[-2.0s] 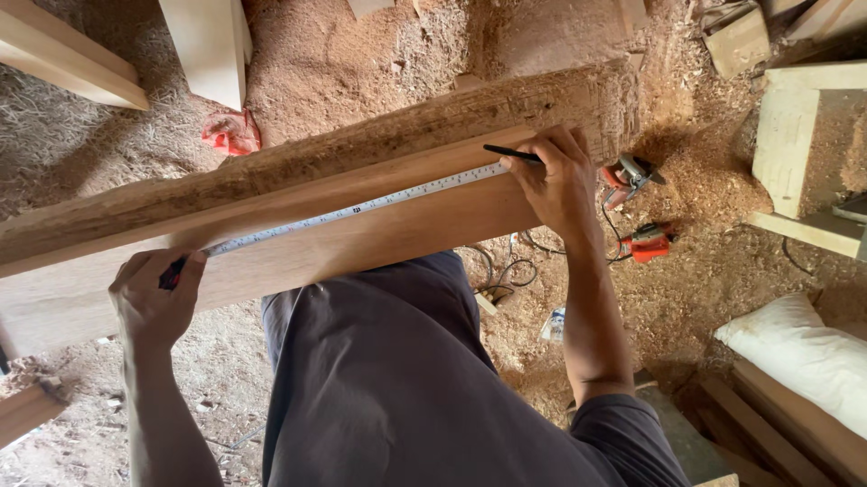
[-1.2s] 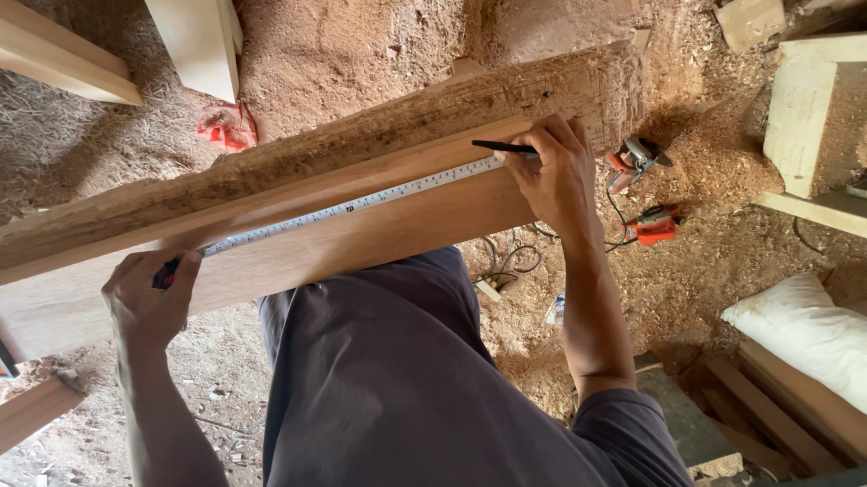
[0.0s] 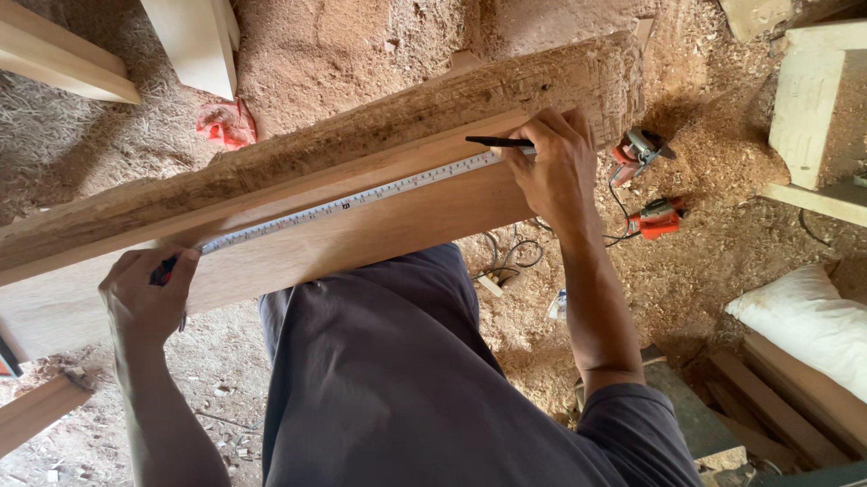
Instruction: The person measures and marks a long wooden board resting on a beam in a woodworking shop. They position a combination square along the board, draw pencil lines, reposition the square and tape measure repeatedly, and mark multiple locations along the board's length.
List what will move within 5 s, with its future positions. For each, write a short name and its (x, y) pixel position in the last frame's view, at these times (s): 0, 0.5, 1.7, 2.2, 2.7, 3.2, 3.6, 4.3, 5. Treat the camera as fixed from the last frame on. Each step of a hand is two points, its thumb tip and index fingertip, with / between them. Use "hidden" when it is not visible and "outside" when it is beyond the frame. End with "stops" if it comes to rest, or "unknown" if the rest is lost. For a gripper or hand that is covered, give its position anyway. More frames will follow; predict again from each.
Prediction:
red and black tape measure: (164, 271) (138, 275) (51, 275) (109, 251) (118, 248) (113, 267) (111, 275) stops
black pen: (499, 141) (499, 138) (556, 99) (300, 164) (275, 198) (280, 212) (277, 223) (293, 222) (284, 215)
left hand: (193, 255)/(181, 255) (169, 260)/(152, 257) (96, 253)/(83, 255) (122, 246)/(110, 249) (133, 248)/(118, 253) (128, 264)/(115, 269) (127, 269)/(113, 276) stops
right hand: (507, 151)/(513, 142) (502, 146)/(515, 136) (546, 119)/(568, 108) (272, 190)/(281, 198) (235, 212)/(242, 207) (243, 223)/(248, 219) (239, 233)/(242, 226) (252, 230)/(257, 226) (245, 228)/(254, 224)

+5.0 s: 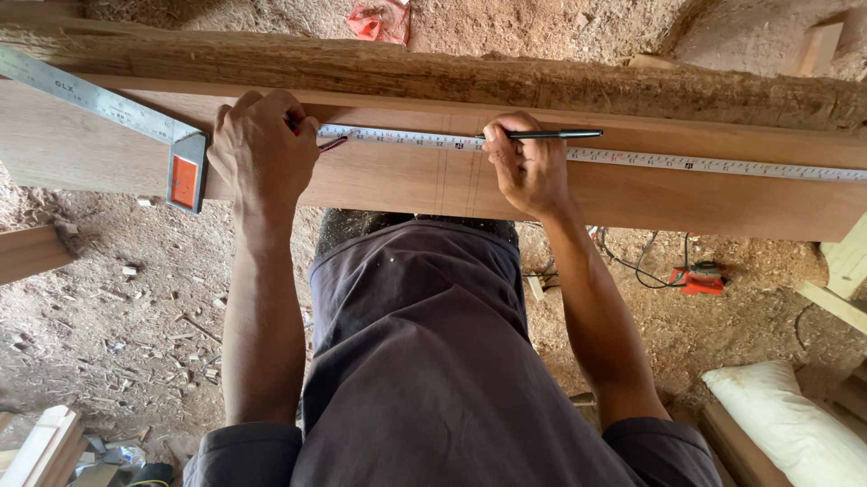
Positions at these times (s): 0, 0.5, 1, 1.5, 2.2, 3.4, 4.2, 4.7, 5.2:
red and black tape measure: (293, 122) (291, 124) (291, 124) (291, 123) (295, 119) (316, 176) (624, 185) (686, 174) (659, 182)
black pen: (545, 134) (541, 134) (540, 135) (546, 129) (571, 107) (538, 169) (607, 211) (625, 192) (528, 172)
steel square with orange handle: (129, 114) (129, 114) (129, 114) (129, 114) (129, 114) (129, 114) (129, 114) (124, 81) (414, 172)
left hand: (311, 123)/(297, 125) (310, 124)/(296, 126) (312, 124)/(297, 125) (311, 125)/(297, 128) (315, 119)/(299, 120) (338, 159)/(333, 156) (406, 180)/(356, 134) (222, 133)/(184, 123) (337, 227)/(363, 214)
right hand: (493, 131)/(494, 131) (489, 132)/(493, 132) (490, 131)/(494, 131) (493, 124)/(493, 126) (517, 104)/(506, 108) (538, 141)/(537, 135) (624, 154)/(618, 148) (633, 148)/(630, 136) (491, 117)/(491, 102)

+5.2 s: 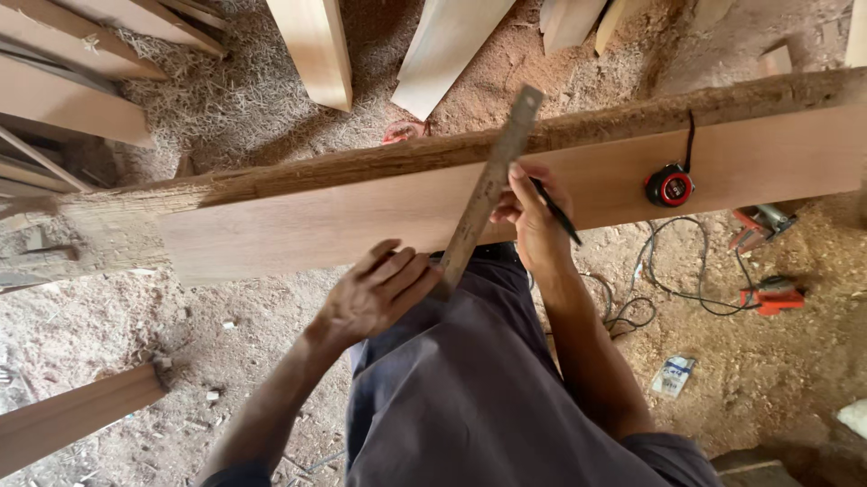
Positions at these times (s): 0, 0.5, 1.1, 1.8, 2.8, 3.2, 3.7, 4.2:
black pen: (555, 210) (550, 262) (523, 247) (522, 245) (520, 246) (540, 220) (521, 184) (520, 188)
steel square with orange handle: (477, 214) (425, 242) (396, 217) (398, 211) (398, 209) (397, 209) (393, 218) (393, 218)
left hand: (414, 289)/(435, 269) (381, 268)/(368, 252) (348, 228)/(333, 230) (345, 224)/(327, 229) (352, 223)/(325, 230) stops
right hand: (516, 177)/(513, 169) (509, 221)/(525, 222) (499, 214)/(512, 218) (499, 212)/(511, 216) (499, 214)/(511, 218) (513, 205)/(510, 194) (480, 192)/(478, 193) (479, 194)/(478, 190)

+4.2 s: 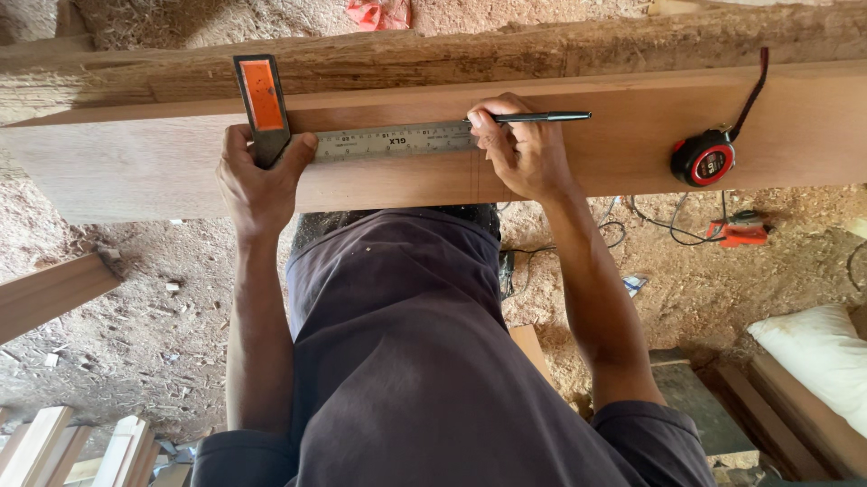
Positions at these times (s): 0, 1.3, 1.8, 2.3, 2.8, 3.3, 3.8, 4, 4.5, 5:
red and black tape measure: (703, 158) (703, 158) (703, 158) (703, 158) (703, 158) (703, 158) (708, 120) (735, 152) (560, 223) (402, 235)
black pen: (532, 118) (547, 108) (542, 108) (534, 109) (534, 110) (588, 138) (707, 89) (655, 122) (538, 197) (426, 190)
steel square with orange handle: (362, 143) (359, 144) (357, 144) (355, 143) (354, 142) (361, 125) (514, 102) (582, 103) (666, 129) (666, 129)
left hand: (313, 137)/(275, 145) (307, 134)/(275, 145) (306, 134)/(273, 144) (303, 135)/(272, 145) (304, 133)/(271, 140) (258, 128)/(276, 139) (447, 160)/(447, 144) (521, 150)/(522, 134) (556, 165)/(566, 151) (421, 238)/(398, 206)
right hand: (478, 119)/(477, 112) (489, 107)/(484, 114) (485, 108)/(482, 112) (480, 113)/(480, 111) (480, 110)/(479, 107) (559, 124)/(550, 103) (676, 107)/(750, 94) (713, 124)/(755, 119) (528, 210)/(552, 184) (411, 238)/(412, 217)

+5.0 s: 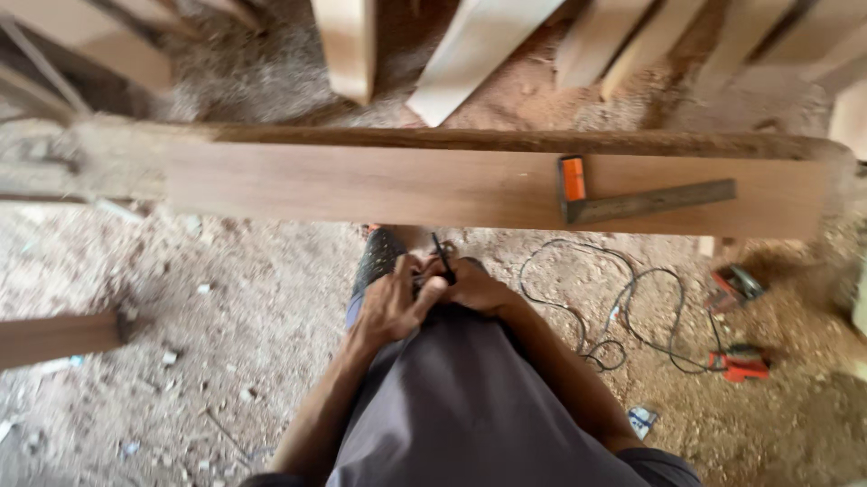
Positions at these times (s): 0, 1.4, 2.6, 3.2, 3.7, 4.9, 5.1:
red and black tape measure: (423, 277) (214, 169) (213, 167) (181, 162) (139, 159) (164, 173) (170, 174)
black pen: (443, 257) (507, 194) (501, 202) (501, 203) (525, 201) (292, 149) (263, 159)
left hand: (437, 286)/(420, 265) (240, 201)/(220, 203) (232, 202)/(209, 205) (198, 198)/(174, 203) (191, 168)/(175, 172) (216, 171)/(201, 177) (220, 174)/(205, 177)
right hand: (427, 295)/(429, 280) (496, 195)/(511, 195) (485, 198)/(502, 198) (486, 195)/(505, 199) (507, 203)/(521, 202) (251, 160)/(256, 160) (216, 161)/(226, 168)

